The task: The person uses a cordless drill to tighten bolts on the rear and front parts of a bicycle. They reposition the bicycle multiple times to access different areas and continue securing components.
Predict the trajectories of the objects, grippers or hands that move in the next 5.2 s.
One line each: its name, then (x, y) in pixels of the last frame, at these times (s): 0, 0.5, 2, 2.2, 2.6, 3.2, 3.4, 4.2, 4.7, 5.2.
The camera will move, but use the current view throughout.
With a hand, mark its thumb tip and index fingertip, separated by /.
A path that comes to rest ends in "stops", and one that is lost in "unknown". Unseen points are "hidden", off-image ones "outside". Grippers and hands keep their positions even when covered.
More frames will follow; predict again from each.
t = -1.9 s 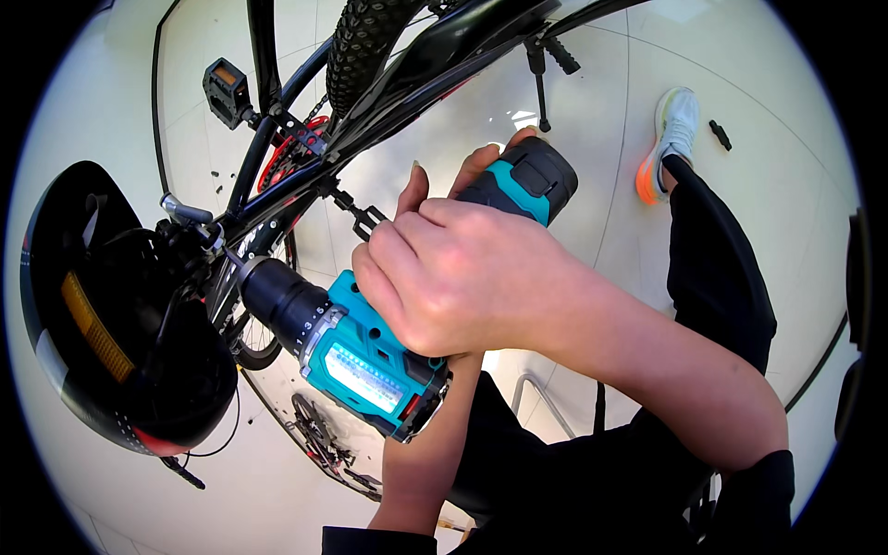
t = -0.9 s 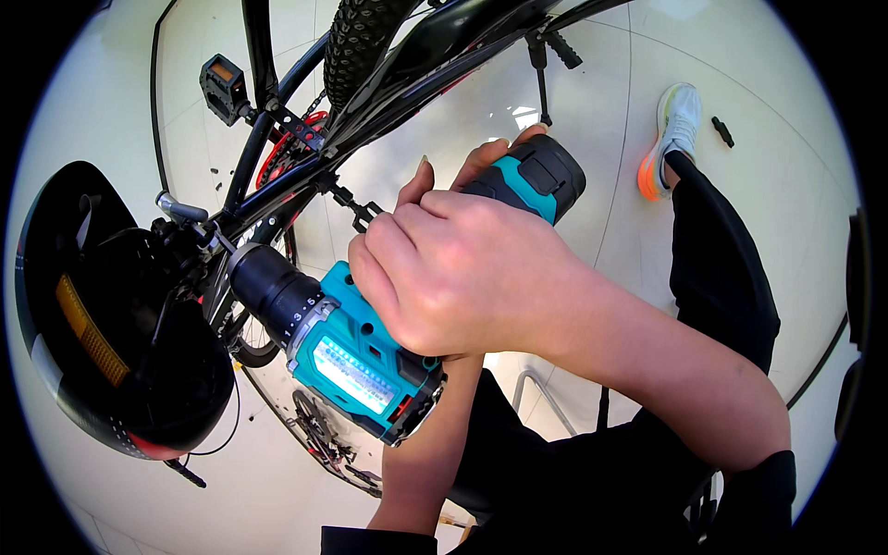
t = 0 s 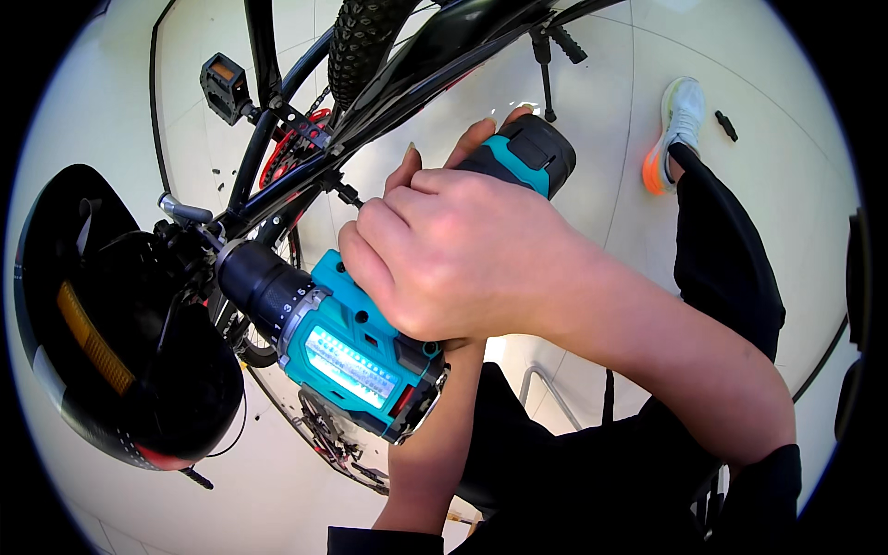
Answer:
teal and black cordless drill: (358, 319) (345, 308) (344, 323) (335, 309) (337, 311) (331, 305) (338, 305) (422, 363) (457, 307) (437, 312)
left hand: (509, 172)/(469, 125) (494, 158)/(450, 113) unknown
right hand: (418, 260)/(395, 232) (402, 248)/(387, 221) (401, 258)/(397, 237) (384, 257)/(383, 237) (379, 254)/(376, 233) (380, 254)/(379, 237) (390, 254)/(385, 236) (455, 311)/(465, 294) (496, 286)/(485, 257) (475, 298)/(457, 244)

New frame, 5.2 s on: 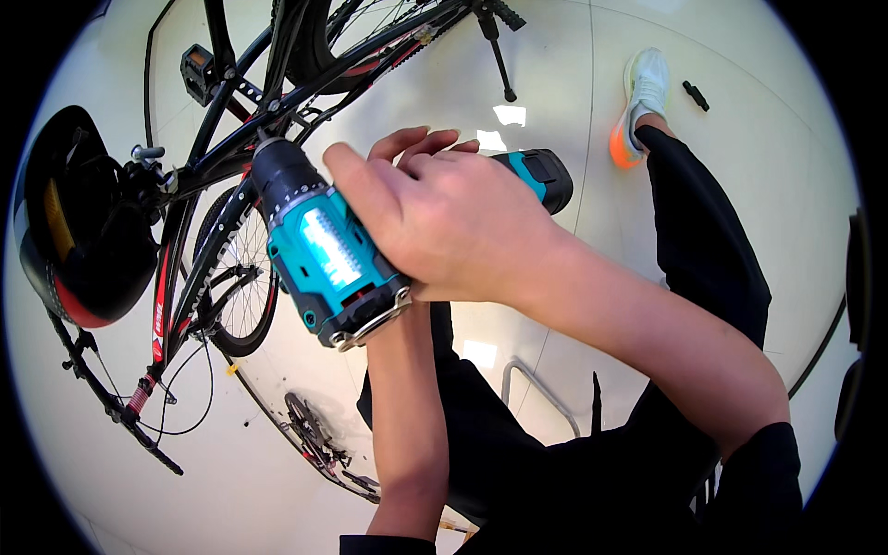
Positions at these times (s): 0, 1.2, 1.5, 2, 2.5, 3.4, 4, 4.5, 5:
teal and black cordless drill: (347, 243) (398, 162) (353, 247) (317, 222) (353, 221) (341, 229) (356, 220) (359, 227) (373, 214)
right hand: (395, 237)/(355, 164) (410, 213)/(391, 124) (390, 252)/(336, 163) (372, 196)/(308, 125) (418, 191)/(371, 134) (392, 186)/(365, 139) (400, 178)/(371, 135) (401, 176)/(367, 142) (411, 176)/(350, 143)

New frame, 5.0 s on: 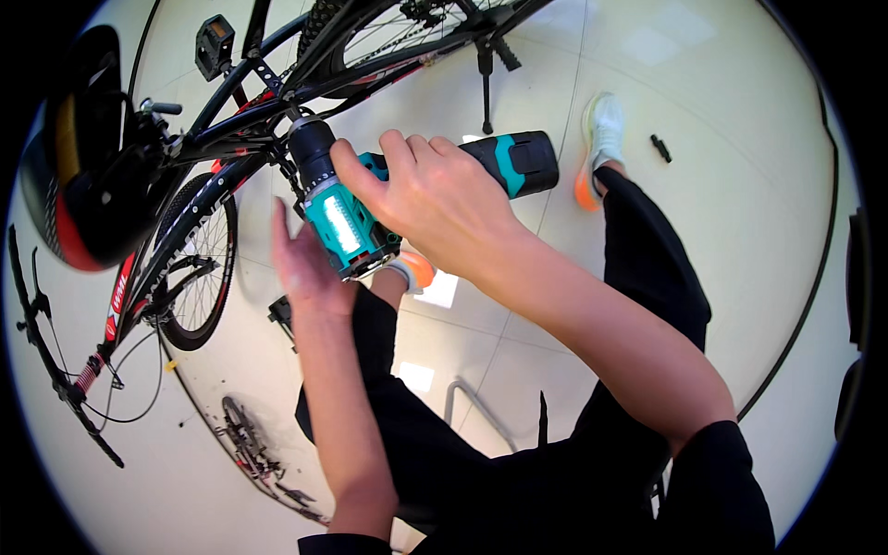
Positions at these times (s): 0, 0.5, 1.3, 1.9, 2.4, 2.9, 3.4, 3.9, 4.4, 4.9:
teal and black cordless drill: (364, 216) (394, 195) (392, 201) (384, 204) (384, 203) (381, 204) stops
left hand: (275, 203)/(336, 177) (335, 148)/(360, 178) (289, 205)/(358, 182) (288, 198)/(352, 179) (291, 196)/(351, 178) (292, 194)/(348, 176) (295, 197)/(349, 178) (296, 198)/(351, 177) (296, 197)/(350, 177) (299, 191)/(348, 176)
right hand: (402, 187)/(356, 147) (442, 183)/(418, 154) (439, 192)/(421, 170) (431, 192)/(418, 172) (433, 191)/(417, 170) (433, 194)/(417, 172) (434, 198)/(414, 173) (430, 197)/(416, 174) (428, 198)/(415, 174) (435, 202)/(412, 170)

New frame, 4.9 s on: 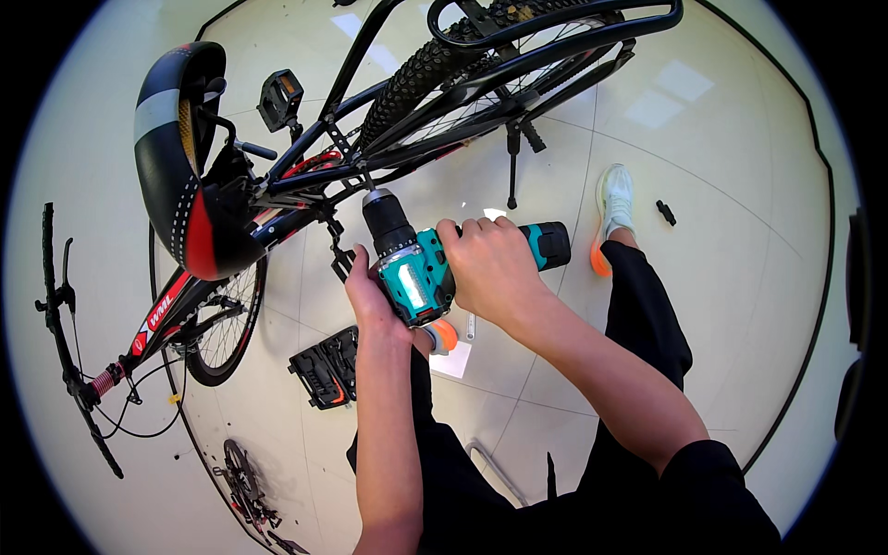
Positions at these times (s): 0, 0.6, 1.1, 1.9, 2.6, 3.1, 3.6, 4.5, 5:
left hand: (357, 248)/(401, 240) (440, 257)/(380, 234) (365, 250)/(390, 243) unknown
right hand: (477, 268)/(460, 239) (478, 268)/(446, 203) (474, 272)/(456, 242) (468, 270)/(455, 248) (465, 274)/(453, 248) (467, 273)/(453, 246) (464, 269)/(454, 244) (483, 255)/(463, 228) (478, 260)/(459, 231)

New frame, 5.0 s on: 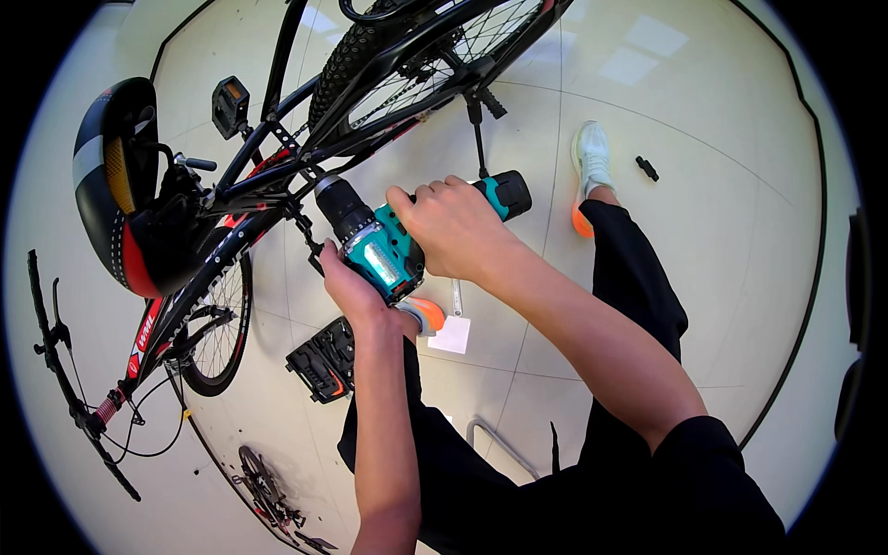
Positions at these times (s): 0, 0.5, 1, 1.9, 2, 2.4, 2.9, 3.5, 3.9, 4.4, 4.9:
left hand: (330, 244)/(362, 222) (315, 248)/(355, 231) (303, 257)/(356, 236) (304, 256)/(353, 235) (307, 255)/(353, 235) (317, 249)/(360, 228) (326, 246)/(362, 225) (325, 250)/(364, 225) (332, 249)/(376, 221) (332, 251)/(376, 224) (324, 256)/(370, 229)
right hand: (441, 237)/(416, 209) (435, 244)/(411, 215) (432, 245)/(412, 218) (430, 248)/(415, 226) (431, 250)/(415, 227) (436, 247)/(418, 222) (436, 243)/(420, 219) (441, 245)/(425, 217) (450, 231)/(429, 207) (450, 235)/(430, 211) (445, 248)/(426, 221)

